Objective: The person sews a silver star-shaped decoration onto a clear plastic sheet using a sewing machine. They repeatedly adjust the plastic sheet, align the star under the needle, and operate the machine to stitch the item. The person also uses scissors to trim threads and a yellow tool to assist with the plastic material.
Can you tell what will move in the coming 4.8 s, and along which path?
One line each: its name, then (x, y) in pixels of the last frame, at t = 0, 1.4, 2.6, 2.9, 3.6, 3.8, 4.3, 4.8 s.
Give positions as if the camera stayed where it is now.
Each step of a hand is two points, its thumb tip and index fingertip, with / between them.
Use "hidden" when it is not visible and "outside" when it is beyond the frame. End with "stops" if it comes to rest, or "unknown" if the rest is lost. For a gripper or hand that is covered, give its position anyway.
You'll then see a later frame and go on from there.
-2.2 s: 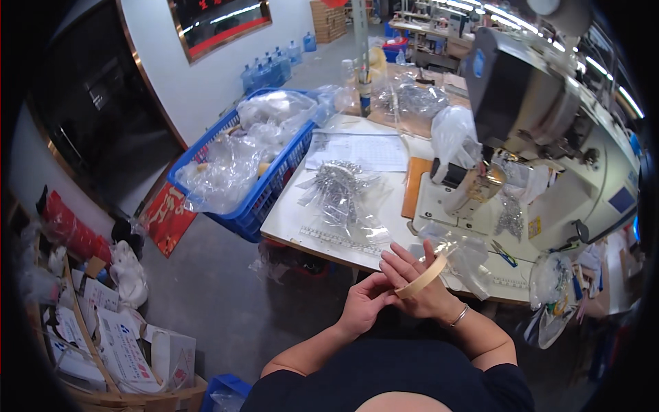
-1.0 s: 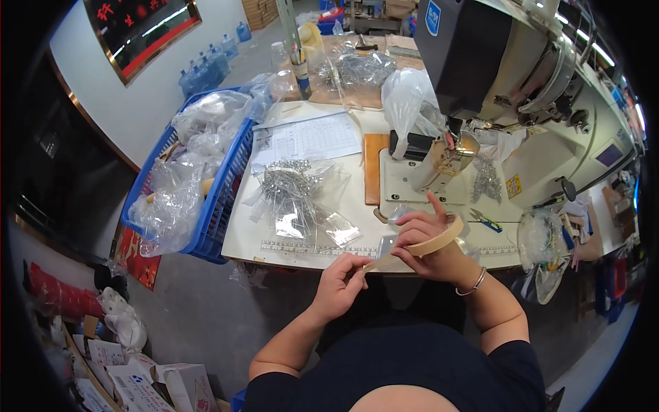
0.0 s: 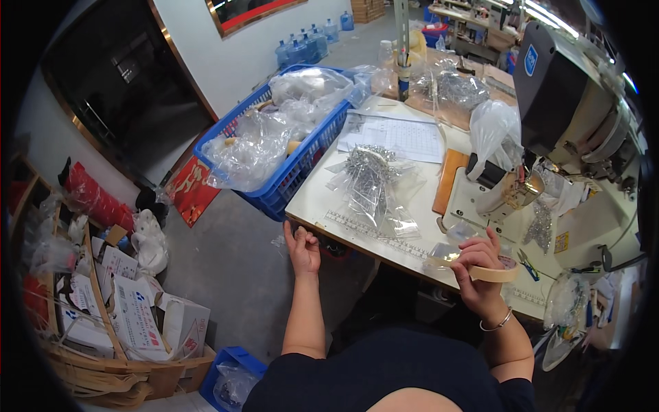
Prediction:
roll of beige masking tape: (492, 271) (407, 157) (426, 159) (413, 174) (542, 298) (544, 289) (540, 283) (540, 283)
left hand: (301, 228)/(290, 220) (355, 175)/(361, 173) (353, 180)/(354, 176) (353, 170)/(357, 156) (362, 161)/(370, 159) (365, 161)/(373, 159) (360, 170)/(363, 167) (380, 109)/(384, 88)
right hand: (452, 264)/(461, 264) (374, 167)/(377, 170) (398, 144)/(400, 144) (383, 165)/(385, 159) (521, 295)/(512, 306) (514, 298)/(527, 305) (576, 287)/(570, 294) (528, 291)/(530, 294)

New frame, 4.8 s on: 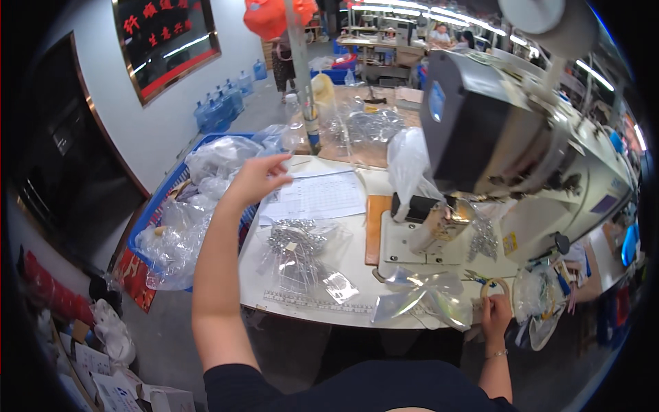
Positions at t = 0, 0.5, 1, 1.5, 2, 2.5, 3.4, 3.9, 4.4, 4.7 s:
yellow pen with black tip: hidden hidden hidden (347, 224) (340, 236) (333, 242) (334, 245) (350, 221) (330, 250) (327, 254)
left hand: (289, 181)/(289, 157) (314, 108)/(312, 108) (316, 68)/(308, 66) (291, 247)/(274, 230) (296, 251)/(287, 249) (291, 261)/(286, 251) (362, 291)/(351, 270) (286, 253)/(272, 242) (292, 261)/(286, 249) (293, 262)/(286, 249)
right hand: (487, 299)/(490, 301) (490, 309)/(490, 306) (489, 295)/(495, 292) (332, 224)/(333, 211) (312, 233)/(317, 224) (300, 245)/(301, 241) (312, 234)/(310, 228) (320, 216)/(311, 209) (298, 251)/(302, 250) (297, 254)/(299, 252)

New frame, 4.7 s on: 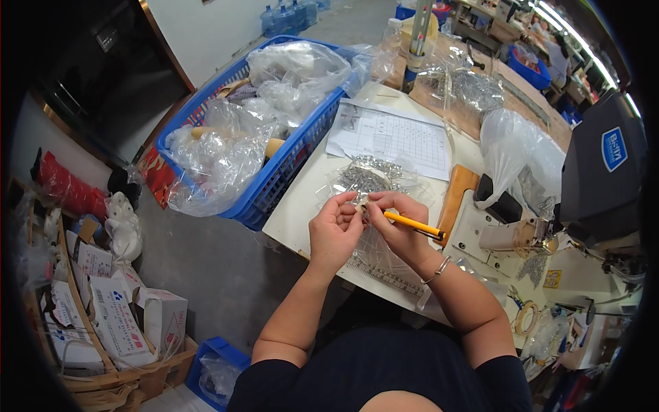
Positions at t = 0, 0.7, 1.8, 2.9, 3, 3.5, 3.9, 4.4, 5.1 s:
bundle of clear plastic pieces with silver decorations: (369, 199) (370, 198) (370, 198) (367, 198) (367, 198) (372, 201) (371, 205) (379, 145) (525, 84)
yellow pen with black tip: (407, 221) (408, 220) (411, 216) (489, 287) (491, 294) (508, 337) (508, 333) (507, 332) (508, 340)
small piece of beige masking tape: (361, 206) (362, 205) (363, 205) (365, 193) (365, 193) (363, 199) (366, 208) (367, 162) hidden
left hand: (360, 213)/(356, 195) (360, 215)/(355, 195) (360, 216)/(356, 197) (325, 154)/(334, 168) (326, 146)/(339, 169) (367, 178)/(356, 182) (355, 190)/(352, 186) (348, 142)/(363, 134) (527, 83)/(511, 76)
right hand: (371, 209)/(374, 207) (375, 208)/(377, 209) (378, 203)/(382, 206) (471, 268)/(479, 254) (473, 279)/(483, 265) (517, 324)/(525, 319) (517, 323)/(528, 316) (516, 323)/(526, 317) (516, 330)/(524, 324)

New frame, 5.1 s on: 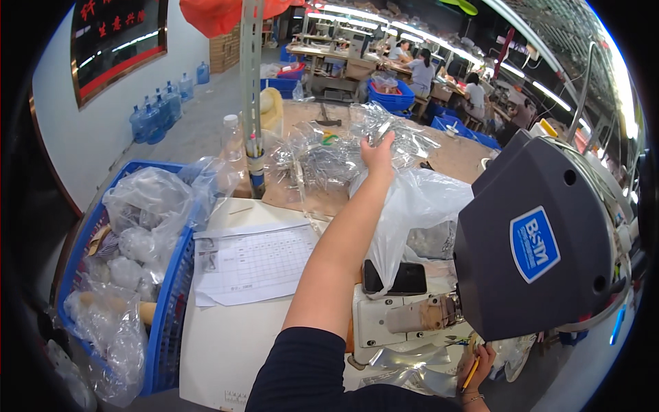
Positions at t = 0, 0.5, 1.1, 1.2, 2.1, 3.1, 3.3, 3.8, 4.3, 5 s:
bundle of clear plastic pieces with silver decorations: (389, 134) (413, 155) hidden hidden hidden hidden hidden hidden hidden hidden
yellow pen with black tip: (473, 369) (472, 373) (479, 370) (490, 370) (487, 318) stops
silver star-shaped decoration: (462, 302) (462, 302) (462, 302) (462, 302) (462, 302) (462, 302) (462, 302) (457, 296) (462, 321) (422, 401)
clear plastic sheet: hidden hidden hidden hidden hidden (414, 364) (410, 368) (385, 386) (395, 393) outside
left hand: (391, 133)/(372, 131) (406, 149)/(402, 142) (355, 356)/(356, 341) outside (399, 399)/(404, 394) (403, 367)/(403, 352) (410, 365)/(411, 353) (358, 397)/(365, 393) (375, 402)/(377, 384) outside
right hand: (475, 357)/(481, 348) (475, 361)/(480, 352) (486, 360)/(495, 349) (498, 361)/(510, 352) (498, 327)/(501, 317) (424, 358)/(428, 349) (419, 364)/(425, 355) (467, 291)/(467, 284) (475, 329)/(476, 325) (451, 398)/(443, 407)

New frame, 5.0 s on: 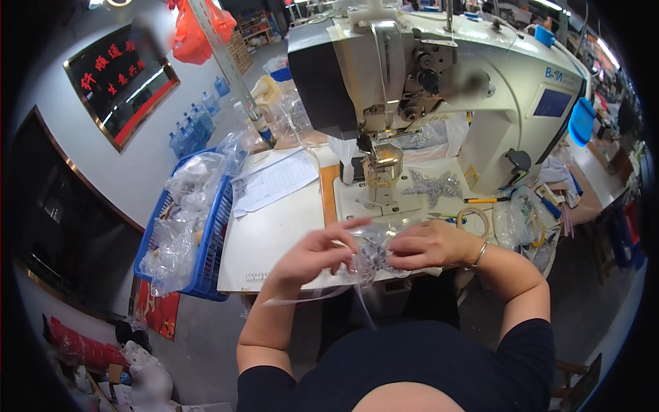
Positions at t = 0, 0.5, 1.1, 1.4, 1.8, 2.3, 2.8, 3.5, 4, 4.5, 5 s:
silver star-shaped decoration: (373, 253) (368, 234) (372, 238) (370, 243) (371, 245) (370, 246) (372, 245) (374, 247) (374, 247) (376, 247) (371, 248)
clear plastic sheet: (345, 273) (375, 256) (375, 256) (373, 262) (374, 265) (374, 264) (376, 264) (376, 263) (375, 262) (376, 262) (369, 255)
left hand: (350, 250)/(353, 252) (357, 235)/(360, 230) (360, 245)/(362, 240) (360, 250)/(358, 248) (362, 250)/(360, 249) (360, 249)/(358, 250) (362, 248)/(360, 250) (366, 249)/(360, 251) (371, 252)/(370, 236) (370, 247)/(371, 243) (365, 253)/(363, 250)
right hand: (410, 257)/(394, 261) (385, 244)/(374, 237) (376, 243)/(373, 242) (377, 246)/(374, 247) (377, 248)/(374, 250) (379, 248)/(374, 248) (381, 248)/(377, 248) (381, 249)/(379, 251) (375, 247)/(380, 249) (377, 245)/(379, 249) (409, 215)/(418, 195)

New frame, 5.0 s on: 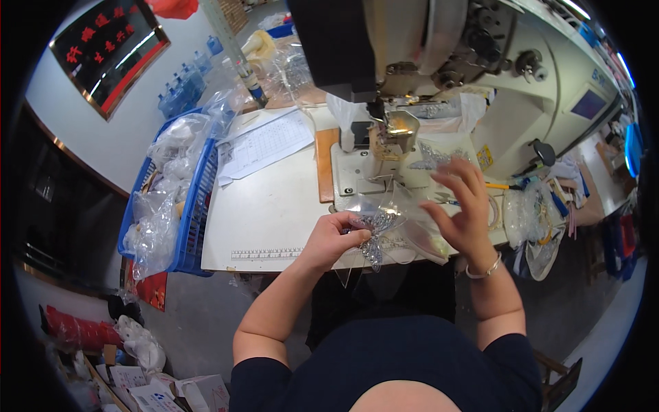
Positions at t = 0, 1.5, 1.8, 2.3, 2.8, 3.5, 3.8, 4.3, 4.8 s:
clear plastic sheet: (373, 237) (377, 251) (377, 250) (360, 242) (360, 242) (363, 240) stops
right hand: (425, 199)/(439, 178) (386, 214)/(381, 224) (390, 217)/(383, 225) (393, 256)/(398, 245) (397, 241)/(399, 237) (400, 226)/(399, 215) (390, 232)/(388, 224) (390, 234)/(390, 227) (388, 239)/(390, 231)

